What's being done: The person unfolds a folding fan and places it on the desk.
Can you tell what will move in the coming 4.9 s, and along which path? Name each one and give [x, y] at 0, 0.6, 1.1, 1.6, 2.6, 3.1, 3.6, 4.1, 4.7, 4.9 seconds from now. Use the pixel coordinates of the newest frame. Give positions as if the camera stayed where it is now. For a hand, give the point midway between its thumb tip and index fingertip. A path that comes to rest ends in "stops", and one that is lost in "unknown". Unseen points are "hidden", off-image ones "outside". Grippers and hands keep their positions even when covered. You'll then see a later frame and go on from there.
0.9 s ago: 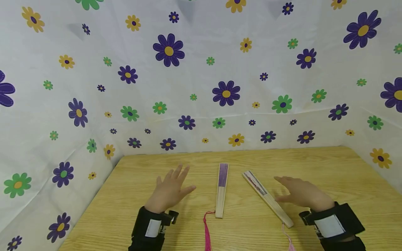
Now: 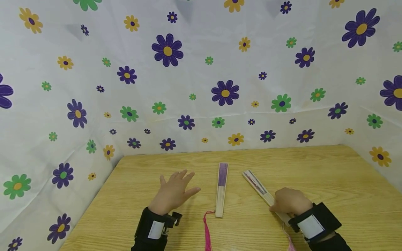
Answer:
white folding fan with red blossoms: [268, 197] [267, 196] [251, 178] [242, 162] [245, 172] [246, 172] [246, 170] [245, 168] stops
left hand: [191, 177] [201, 184] [239, 185] [234, 167] [235, 176] [236, 177] [234, 177] [233, 176] stops
right hand: [264, 205] [262, 201] [251, 193] [237, 175] [239, 178] [241, 179] [242, 179] stops

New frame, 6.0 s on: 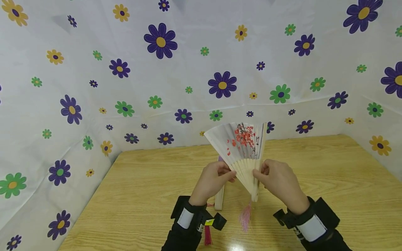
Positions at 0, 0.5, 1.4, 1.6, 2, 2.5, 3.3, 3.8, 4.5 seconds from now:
white folding fan with red blossoms: [242, 157] [243, 156] [242, 151] [242, 151] [242, 148] [243, 144] [245, 141] [246, 135] [241, 130]
left hand: [228, 168] [227, 167] [224, 164] [223, 164] [221, 163] [220, 161] [220, 158] [219, 156] [211, 153]
right hand: [248, 172] [251, 171] [251, 170] [251, 170] [253, 169] [255, 167] [258, 165] [260, 157] [254, 153]

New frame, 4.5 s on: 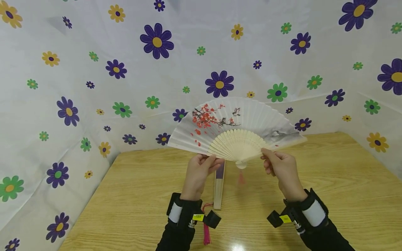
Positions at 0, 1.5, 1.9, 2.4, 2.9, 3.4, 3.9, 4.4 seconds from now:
white folding fan with red blossoms: [239, 130] [297, 157] [298, 161] [294, 163] stops
purple folding fan: [219, 182] [219, 182] [219, 182] [219, 182] [219, 182] [215, 184] [209, 163] [221, 160]
left hand: [209, 153] [268, 171] [266, 174] [219, 162] [161, 149] [160, 148] [201, 157] [216, 160]

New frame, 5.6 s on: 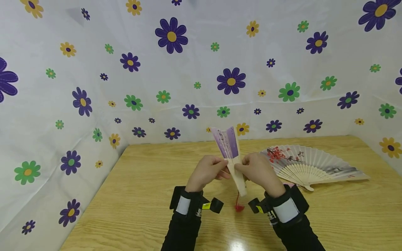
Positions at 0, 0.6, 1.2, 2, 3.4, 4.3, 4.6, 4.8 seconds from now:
purple folding fan: [233, 159] [232, 158] [232, 156] [231, 153] [232, 142] [233, 131] [230, 131] [230, 131]
left hand: [222, 162] [218, 162] [217, 162] [214, 159] [210, 150] [207, 146] [205, 145] [204, 145]
right hand: [230, 168] [233, 169] [236, 167] [238, 165] [246, 160] [245, 148] [243, 147] [242, 146]

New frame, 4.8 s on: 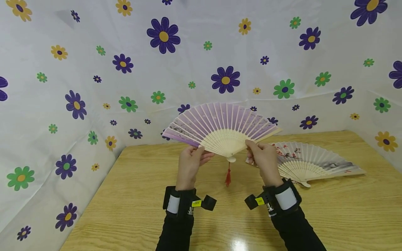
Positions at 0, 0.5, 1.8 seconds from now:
purple folding fan: [225, 130] [223, 127] [204, 133]
left hand: [199, 145] [196, 145] [179, 146]
right hand: [238, 145] [237, 143] [222, 148]

